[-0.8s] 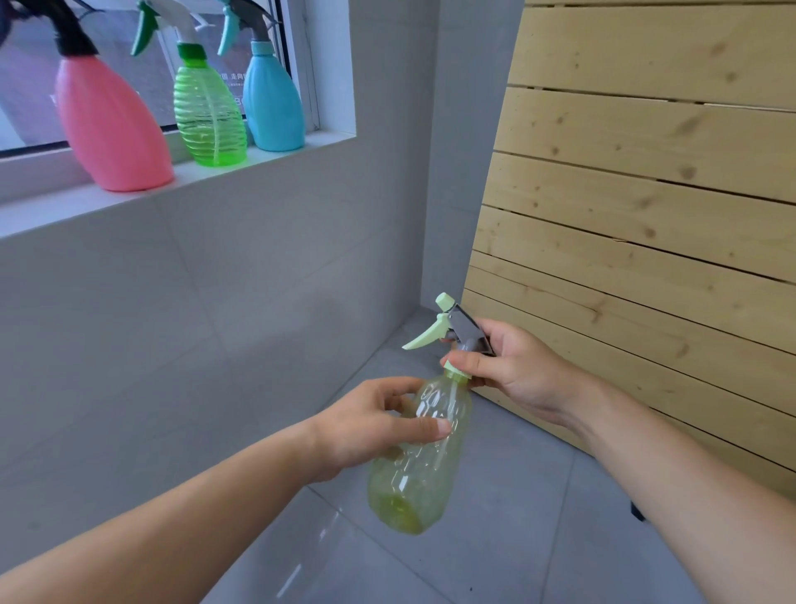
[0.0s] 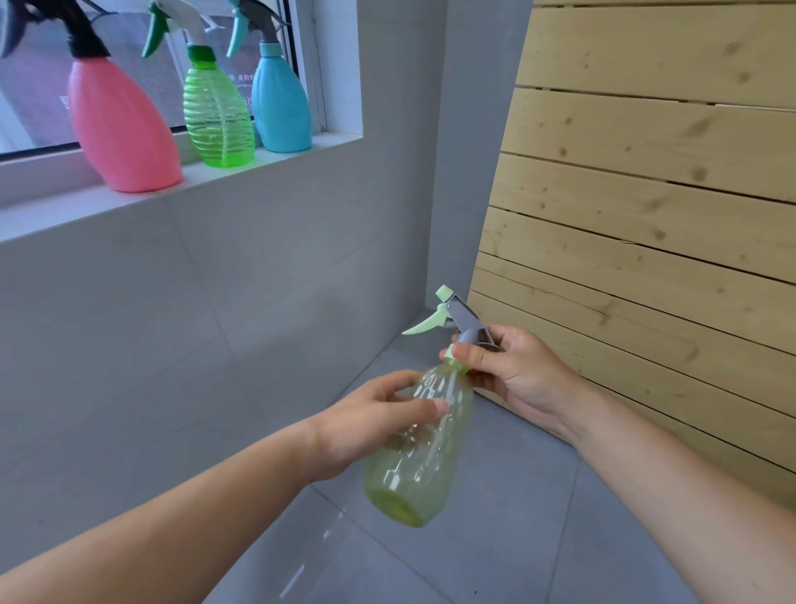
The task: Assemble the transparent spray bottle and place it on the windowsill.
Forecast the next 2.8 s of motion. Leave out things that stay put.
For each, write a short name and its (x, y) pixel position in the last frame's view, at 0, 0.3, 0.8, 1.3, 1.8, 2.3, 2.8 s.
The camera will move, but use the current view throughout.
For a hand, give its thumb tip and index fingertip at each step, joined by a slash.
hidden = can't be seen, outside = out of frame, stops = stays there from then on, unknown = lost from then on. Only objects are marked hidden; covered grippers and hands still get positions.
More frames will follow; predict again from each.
transparent yellow-green spray bottle: (425, 433) (432, 424) (420, 413) (395, 370) (97, 205) outside outside
left hand: (446, 409)/(450, 394) (454, 406)/(450, 387) (454, 400)/(427, 383) (408, 375)/(401, 344) (91, 224)/(101, 187) outside outside
right hand: (451, 353)/(452, 347) (458, 337)/(448, 333) (445, 335)/(444, 331) (420, 286)/(419, 281) (138, 233)/(137, 199) outside outside

